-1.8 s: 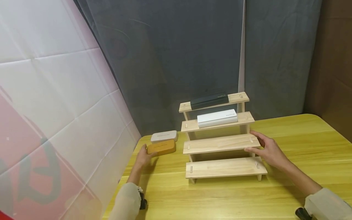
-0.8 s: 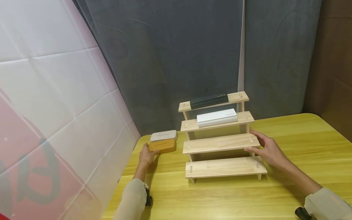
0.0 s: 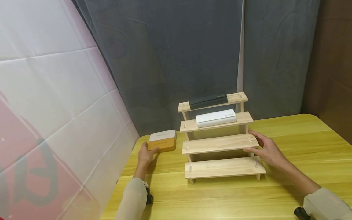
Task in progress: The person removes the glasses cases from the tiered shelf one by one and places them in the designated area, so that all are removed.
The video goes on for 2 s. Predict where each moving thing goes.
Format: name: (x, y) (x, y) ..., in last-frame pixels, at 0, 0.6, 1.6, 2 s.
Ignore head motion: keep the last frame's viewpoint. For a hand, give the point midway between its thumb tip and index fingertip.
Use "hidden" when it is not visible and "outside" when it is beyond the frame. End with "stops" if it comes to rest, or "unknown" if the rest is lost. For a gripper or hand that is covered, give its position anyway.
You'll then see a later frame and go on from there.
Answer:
left hand: (144, 144) (145, 135) (159, 121) (167, 119)

